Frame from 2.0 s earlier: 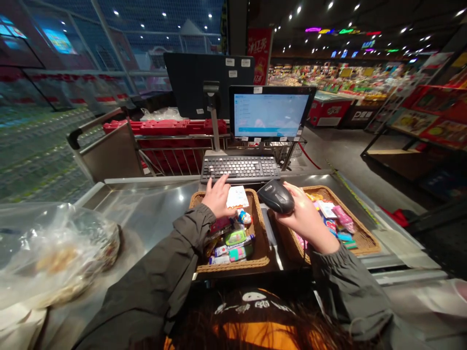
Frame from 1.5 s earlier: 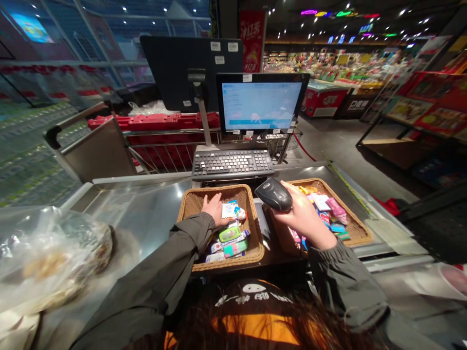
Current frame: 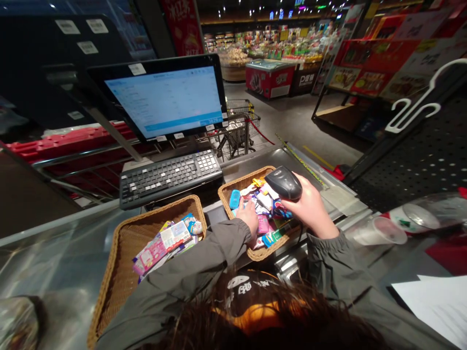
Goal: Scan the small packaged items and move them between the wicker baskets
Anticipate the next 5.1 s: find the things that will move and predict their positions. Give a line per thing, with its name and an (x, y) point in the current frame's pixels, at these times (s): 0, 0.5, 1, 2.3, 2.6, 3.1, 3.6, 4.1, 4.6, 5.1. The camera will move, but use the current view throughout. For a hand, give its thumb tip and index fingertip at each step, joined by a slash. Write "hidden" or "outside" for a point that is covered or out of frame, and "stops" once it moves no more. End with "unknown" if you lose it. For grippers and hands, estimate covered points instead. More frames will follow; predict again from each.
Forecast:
black barcode scanner: (284, 183) (266, 182) (196, 193) (178, 208) (179, 215) (198, 223) (207, 222) (273, 195) (300, 187) (298, 180)
flat pink candy packet: (261, 224) (201, 180) (127, 167) (134, 188) (144, 196) (171, 231) (180, 261) (150, 254) stops
left hand: (254, 234)/(254, 217) (198, 192)/(196, 165) (135, 186)/(114, 146) (127, 208)/(111, 178) (135, 217)/(123, 190) (159, 249)/(155, 228) (167, 272)/(169, 246) (229, 239)/(226, 219) (259, 195)/(254, 193) (263, 196)/(262, 196)
right hand: (281, 197)/(285, 174) (261, 198)/(268, 170) (202, 216)/(186, 192) (184, 226)/(171, 208) (188, 233)/(177, 214) (203, 240)/(194, 223) (213, 238)/(204, 218) (268, 212)/(273, 186) (295, 201)/(300, 179) (292, 192)/(298, 173)

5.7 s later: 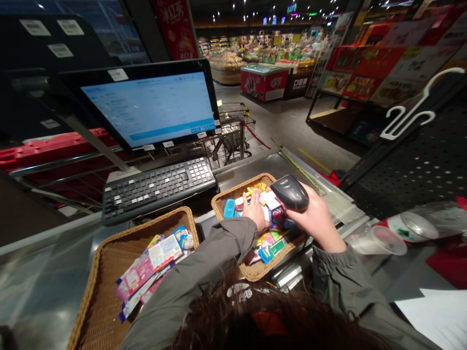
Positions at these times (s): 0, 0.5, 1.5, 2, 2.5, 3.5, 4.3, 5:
black barcode scanner: (290, 193) (292, 192) (240, 200) (177, 223) (165, 232) (174, 251) (191, 255) (301, 214)
small white and orange box: (257, 202) (257, 205) (177, 177) (110, 176) (96, 181) (132, 232) (171, 258) (165, 258)
left hand: (271, 223)/(262, 203) (259, 218)/(253, 197) (175, 197)/(157, 167) (111, 203)/(70, 168) (97, 209)/(52, 175) (130, 254)/(112, 226) (165, 281)/(163, 251) (264, 215)/(252, 195)
right hand: (285, 207)/(290, 184) (285, 205)/(291, 185) (239, 218)/(237, 191) (190, 243)/(170, 217) (176, 254)/(156, 232) (180, 271)/(170, 251) (199, 272)/(186, 253) (292, 229)/(298, 205)

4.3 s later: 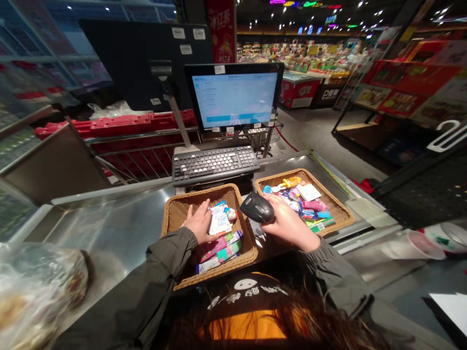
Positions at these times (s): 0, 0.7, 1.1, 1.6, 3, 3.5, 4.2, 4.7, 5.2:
black barcode scanner: (258, 208) (351, 194) (359, 193) (353, 190) (268, 181) (263, 188) (251, 200) (250, 205) (315, 198)
small white and orange box: (309, 192) (309, 192) (309, 192) (310, 185) (236, 155) (231, 164) (217, 200) (212, 216) (212, 212)
left hand: (217, 235)/(214, 213) (305, 198)/(293, 181) (308, 200)/(299, 186) (305, 194)/(301, 177) (227, 170)/(219, 142) (225, 182)/(214, 154) (210, 214)/(204, 194) (207, 227)/(197, 212) (255, 212)/(255, 192)
right hand: (264, 222)/(255, 206) (342, 204)/(348, 186) (353, 203)/(355, 189) (347, 200)/(350, 183) (268, 199)/(262, 174) (264, 205)/(259, 181) (252, 216)/(248, 199) (253, 219)/(247, 205) (309, 212)/(315, 188)

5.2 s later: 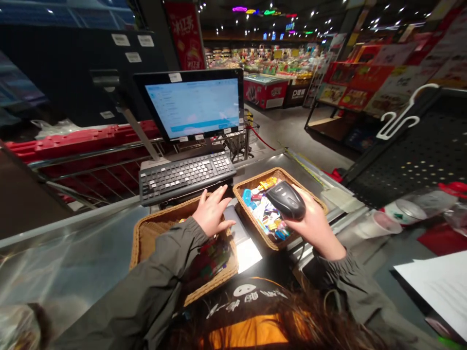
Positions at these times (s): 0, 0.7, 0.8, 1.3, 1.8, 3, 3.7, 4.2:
black barcode scanner: (286, 199) (332, 193) (332, 193) (324, 189) (293, 175) (233, 197) (217, 217) (202, 235)
small pink candy bottle: (292, 202) (292, 202) (292, 202) (291, 198) (250, 156) (194, 155) (176, 200) (165, 230)
left hand: (234, 221)/(231, 200) (289, 215)/(287, 203) (290, 213)/(286, 202) (286, 200)/(286, 195) (242, 166)/(239, 164) (179, 170)/(176, 168) (164, 214)/(160, 214) (158, 240)/(154, 242)
right hand: (283, 214)/(285, 189) (326, 204)/(332, 184) (325, 202)/(330, 183) (319, 200)/(324, 181) (288, 190)/(291, 167) (239, 215)/(227, 191) (224, 233)/(212, 217) (212, 248)/(200, 235)

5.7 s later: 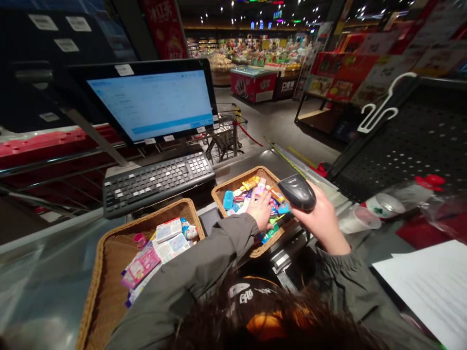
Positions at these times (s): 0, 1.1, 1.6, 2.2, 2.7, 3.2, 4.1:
black barcode scanner: (298, 193) (294, 190) (253, 182) (172, 218) (173, 220) (174, 219) (189, 219)
blue and red candy stick: hidden (260, 199) (174, 171) (12, 205) (4, 206) (48, 229) (157, 270)
left hand: (273, 225)/(270, 209) (250, 194)/(252, 196) (174, 177)/(175, 176) (80, 198)/(84, 194) (79, 200)/(83, 197) (95, 218)/(99, 213) (162, 263)/(166, 257)
right hand: (291, 205)/(297, 183) (290, 202)/(295, 181) (250, 200)/(250, 174) (183, 237)/(159, 215) (185, 240)/(160, 218) (183, 237)/(163, 216) (195, 234)/(187, 218)

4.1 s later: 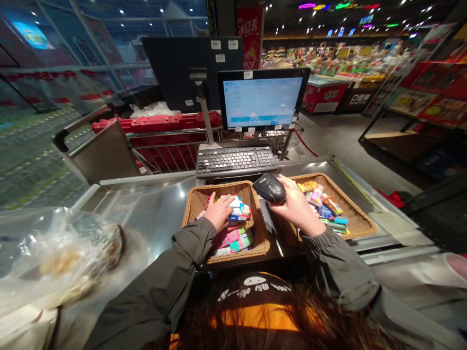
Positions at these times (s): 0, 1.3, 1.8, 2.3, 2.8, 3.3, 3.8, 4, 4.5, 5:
black barcode scanner: (269, 189) (370, 191) (371, 189) (348, 161) (290, 163) (288, 169) (275, 177) (269, 182) (252, 195) (245, 202)
green gum pack: (336, 228) (336, 228) (335, 209) (305, 135) (264, 129) (256, 132) (237, 148) (231, 164) (216, 197) (207, 210)
left hand: (228, 219)/(231, 216) (310, 227)/(314, 215) (314, 212)/(319, 205) (278, 154)/(278, 145) (245, 146)/(245, 137) (242, 149)/(240, 140) (231, 162)/(228, 154) (225, 175)/(223, 168) (213, 205)/(212, 200) (208, 220)/(202, 216)
right hand: (271, 202)/(267, 188) (359, 203)/(373, 181) (360, 200)/(370, 180) (336, 176)/(346, 150) (291, 179)/(286, 157) (289, 186)/(283, 165) (277, 193)/(270, 173) (271, 197)/(265, 181) (257, 208)/(249, 195) (250, 215)/(242, 200)

